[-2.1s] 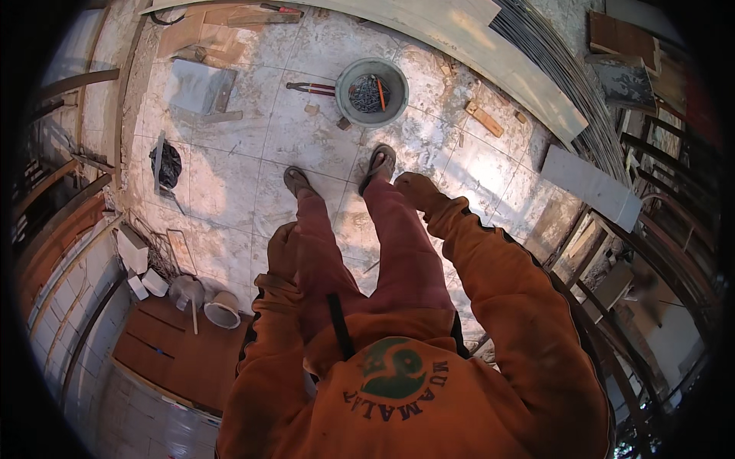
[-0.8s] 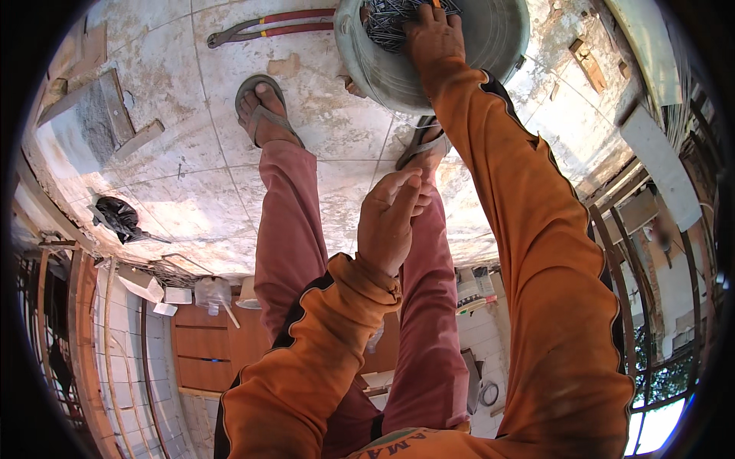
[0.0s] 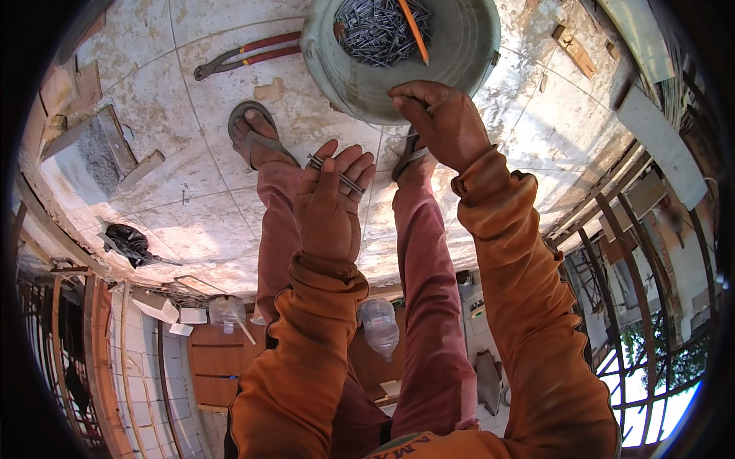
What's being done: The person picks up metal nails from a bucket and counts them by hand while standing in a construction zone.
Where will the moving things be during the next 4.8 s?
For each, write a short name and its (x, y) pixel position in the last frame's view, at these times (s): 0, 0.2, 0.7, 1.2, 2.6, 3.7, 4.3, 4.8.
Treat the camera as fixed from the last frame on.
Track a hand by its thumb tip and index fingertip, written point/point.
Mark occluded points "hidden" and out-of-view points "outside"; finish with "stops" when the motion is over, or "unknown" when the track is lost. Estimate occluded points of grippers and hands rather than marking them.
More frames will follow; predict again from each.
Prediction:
bunch of metal nails: (336, 174) (348, 171) (356, 172) (358, 174) (353, 173) stops
left hand: (330, 162)/(341, 146) (339, 161)/(349, 145) (351, 163)/(359, 144) (353, 164)/(362, 148) (348, 164)/(356, 146) stops
right hand: (398, 102)/(395, 98) (392, 42)/(391, 40) (383, 35)/(389, 32) (387, 27)/(395, 23) (380, 55)/(385, 55) (375, 59)/(388, 58) (376, 50)/(390, 50) (380, 40)/(394, 35)

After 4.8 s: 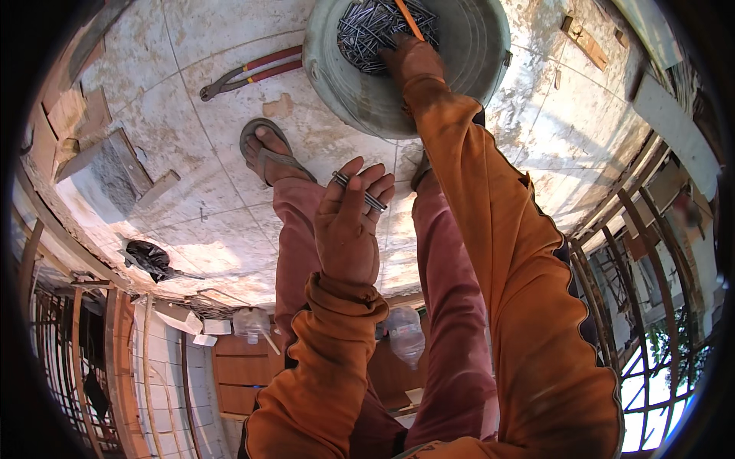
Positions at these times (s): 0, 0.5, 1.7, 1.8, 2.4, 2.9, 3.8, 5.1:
bunch of metal nails: (359, 192) (364, 196) (334, 204) (333, 206) (334, 196) (331, 198) (344, 191) (351, 189)
left hand: (352, 182)/(361, 163) (349, 183)/(362, 170) (319, 190)/(327, 169) (320, 191)/(328, 170) (322, 183)/(336, 163) (324, 182)/(325, 163) (335, 175)/(337, 151) (336, 176)/(348, 151)
right hand: (381, 49)/(395, 42) (374, 217)/(375, 195) (408, 53)/(399, 42) (412, 43)/(406, 37) (348, 218)/(348, 202) (400, 74)/(394, 67) (373, 94)/(379, 88) (397, 216)/(400, 195)

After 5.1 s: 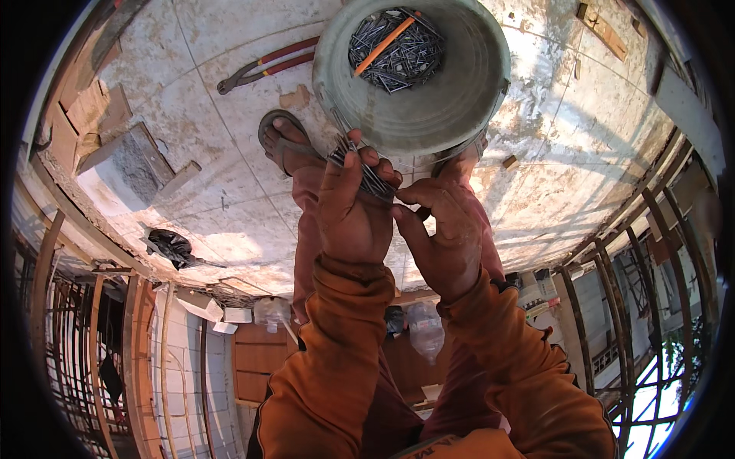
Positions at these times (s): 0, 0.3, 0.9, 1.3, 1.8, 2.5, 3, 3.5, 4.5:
bunch of metal nails: (363, 172) (398, 179) (355, 176) (355, 172) (356, 173) (355, 173) (354, 173) (355, 171) (353, 177)
left hand: (347, 159)/(360, 135) (391, 166)/(408, 148) (334, 165)/(342, 141) (337, 162)/(346, 136) (338, 161)/(346, 136) unknown
right hand: (408, 200)/(412, 179) (394, 102)/(383, 103) (402, 78)/(400, 78) (402, 72)/(399, 68) (393, 76)/(399, 70) (401, 62)/(419, 57) (385, 84)/(390, 79) (395, 74)/(390, 58) (391, 64)/(398, 51)

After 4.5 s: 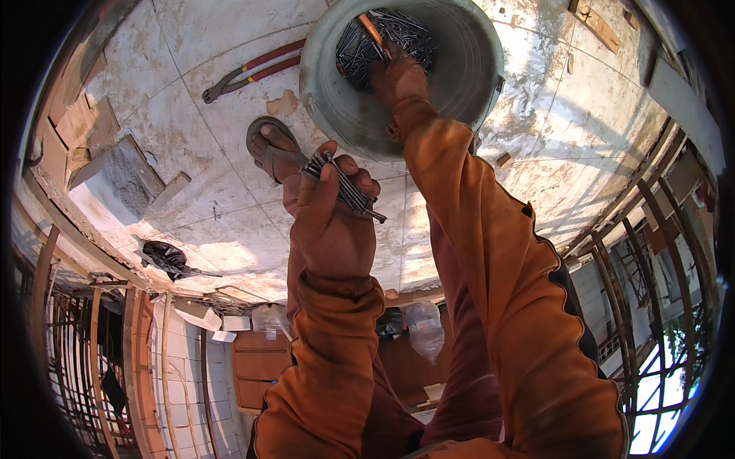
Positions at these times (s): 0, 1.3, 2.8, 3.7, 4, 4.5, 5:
right hand: (379, 65)/(386, 51) (382, 54)/(396, 36) (401, 85)/(418, 85) (394, 62)/(394, 70) (379, 59)/(392, 71) (403, 64)/(401, 66) (397, 66)/(398, 63)

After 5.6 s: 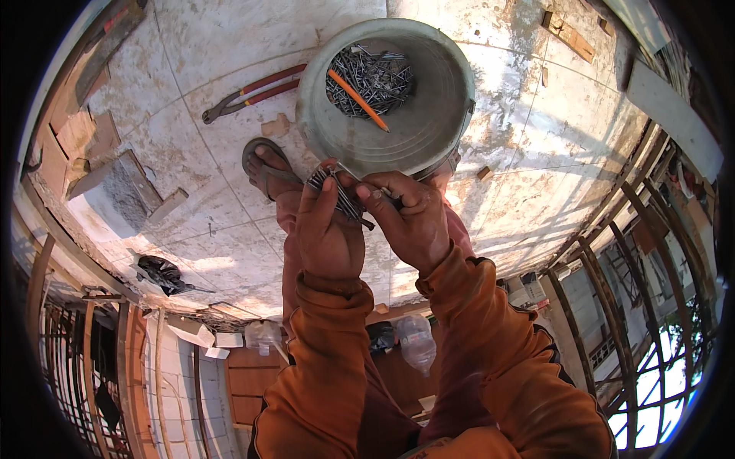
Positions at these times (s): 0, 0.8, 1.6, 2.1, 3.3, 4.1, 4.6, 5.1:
bunch of metal nails: (340, 195) (352, 197) (341, 251) (336, 237) (332, 226) (321, 222) (315, 224) (311, 224)
orange pencil: (358, 100) (358, 100) (358, 100) (358, 100) (407, 110) (403, 96) (386, 124) (406, 84)
left hand: (323, 184)/(331, 163) (339, 195)/(347, 167) (325, 245)/(330, 223) (314, 229)/(320, 210) (316, 218)/(318, 198) (304, 215)/(301, 191) (295, 216)/(292, 194) (288, 216)/(287, 193)
right hand: (366, 192)/(368, 183) (379, 220)/(379, 189) (382, 279)/(372, 247) (398, 119)/(396, 103) (411, 118)/(410, 106) (413, 116)/(407, 105) (404, 128)/(396, 120) (417, 103)/(412, 87)

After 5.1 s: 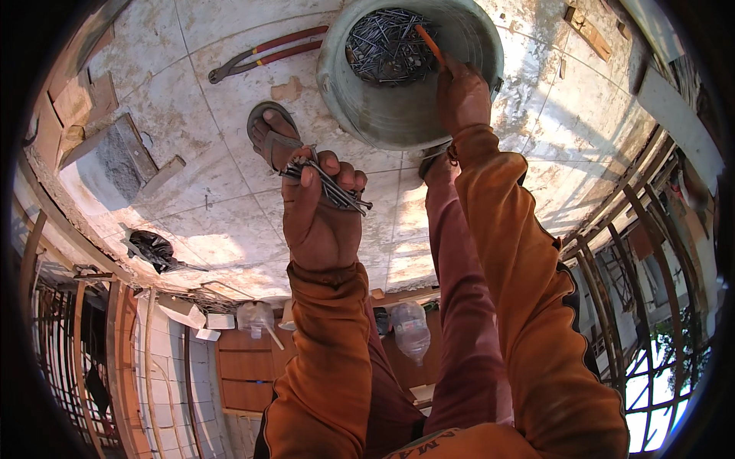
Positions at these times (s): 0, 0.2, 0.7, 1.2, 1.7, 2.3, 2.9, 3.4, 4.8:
bunch of metal nails: (327, 186) (322, 189) (329, 184) (307, 190) (320, 185) (311, 196) (332, 183) (354, 183) hidden
orange pencil: (434, 50) (394, 102) (390, 111) (390, 111) (390, 111) (390, 111) (390, 111) (390, 111) hidden
left hand: (301, 176)/(302, 149) (298, 178)/(298, 151) (299, 176)/(299, 151) (292, 177)/(292, 151) (294, 177)/(296, 150) (290, 183)/(291, 152) (299, 174)/(308, 145) (357, 168)/(364, 147) unknown
right hand: (439, 74)/(434, 59) (411, 111)/(403, 99) (408, 73)/(411, 55) (389, 83)/(398, 64) (381, 55)/(401, 32) (393, 48)/(399, 36) (395, 86)/(395, 85) (413, 126)/(378, 112) unknown

